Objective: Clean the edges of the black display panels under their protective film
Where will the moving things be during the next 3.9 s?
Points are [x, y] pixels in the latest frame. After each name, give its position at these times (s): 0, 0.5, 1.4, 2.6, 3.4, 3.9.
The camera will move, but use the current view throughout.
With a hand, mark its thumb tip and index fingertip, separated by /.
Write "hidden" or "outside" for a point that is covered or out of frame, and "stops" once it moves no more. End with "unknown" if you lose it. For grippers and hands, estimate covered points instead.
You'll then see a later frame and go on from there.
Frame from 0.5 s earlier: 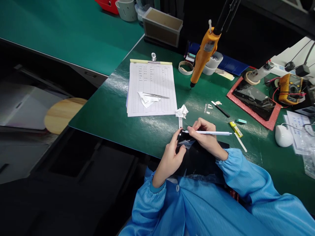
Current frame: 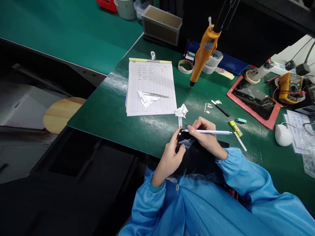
white pen-shaped tool: [207, 132] [207, 132] [208, 132] [208, 132] [211, 132] [224, 134]
right hand: [183, 125]/[195, 132] [182, 126]/[195, 133] [184, 125]/[196, 132] [183, 126]/[197, 132] [187, 122]/[199, 131] [205, 119]/[205, 128]

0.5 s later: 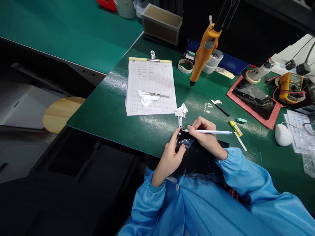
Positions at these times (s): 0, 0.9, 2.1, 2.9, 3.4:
white pen-shaped tool: [207, 132] [208, 131] [208, 131] [211, 132] [225, 134]
right hand: [182, 125]/[196, 132] [184, 125]/[196, 132] [183, 125]/[197, 132] [187, 122]/[199, 131] [206, 118]/[205, 128]

